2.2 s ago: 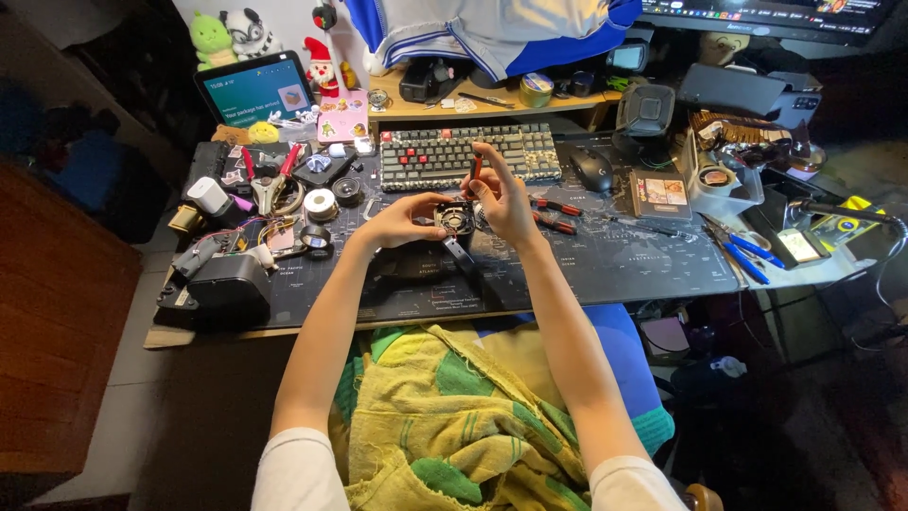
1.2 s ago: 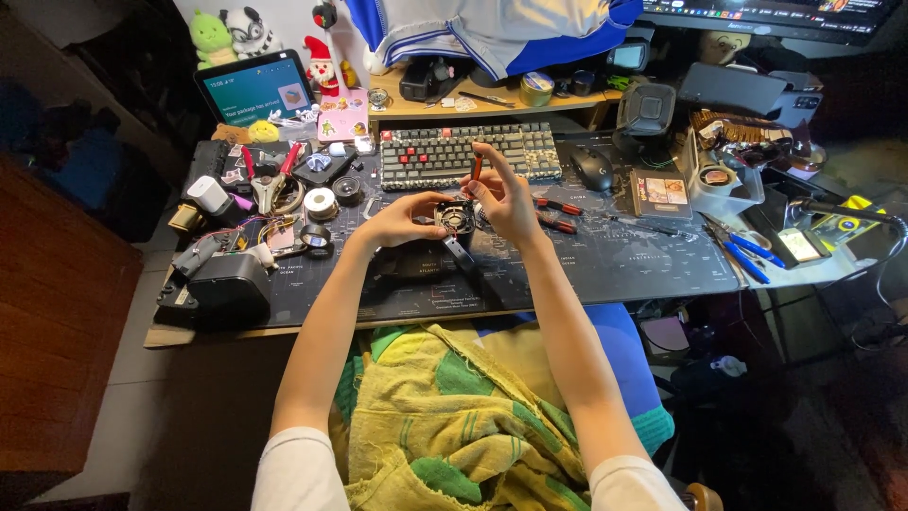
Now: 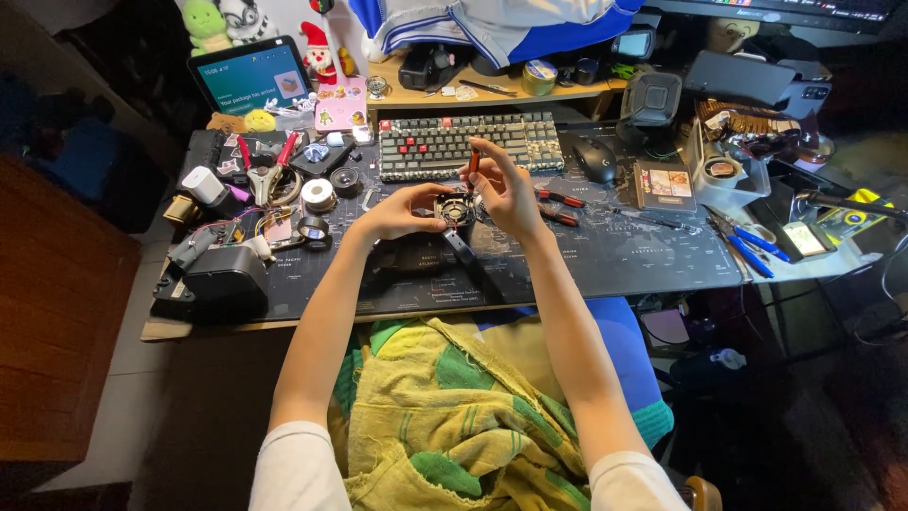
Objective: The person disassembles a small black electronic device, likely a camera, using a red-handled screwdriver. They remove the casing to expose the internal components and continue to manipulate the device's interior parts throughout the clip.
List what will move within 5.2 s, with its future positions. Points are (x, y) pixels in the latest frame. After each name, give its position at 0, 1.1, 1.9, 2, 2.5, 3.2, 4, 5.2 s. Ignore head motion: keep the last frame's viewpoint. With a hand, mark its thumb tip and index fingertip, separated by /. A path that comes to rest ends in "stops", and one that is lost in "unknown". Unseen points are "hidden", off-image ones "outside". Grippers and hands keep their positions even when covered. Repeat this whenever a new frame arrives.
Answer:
right hand: (472, 173)/(473, 138) (471, 173)/(469, 139) (471, 173)/(469, 141) (470, 173)/(469, 141) (469, 173)/(469, 141) (469, 173)/(471, 139) (465, 181)/(469, 137) (469, 191)/(477, 132)

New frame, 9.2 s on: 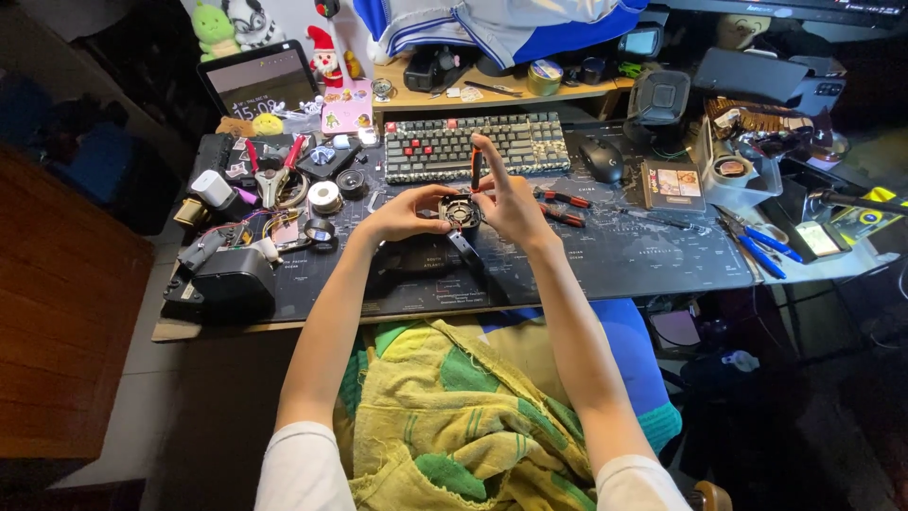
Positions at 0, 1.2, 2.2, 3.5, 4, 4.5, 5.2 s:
right hand: (474, 197)/(478, 135) (474, 199)/(478, 135) (473, 197)/(477, 136) (468, 196)/(476, 139) (461, 184)/(474, 135) (466, 177)/(475, 141) (466, 174)/(462, 144)

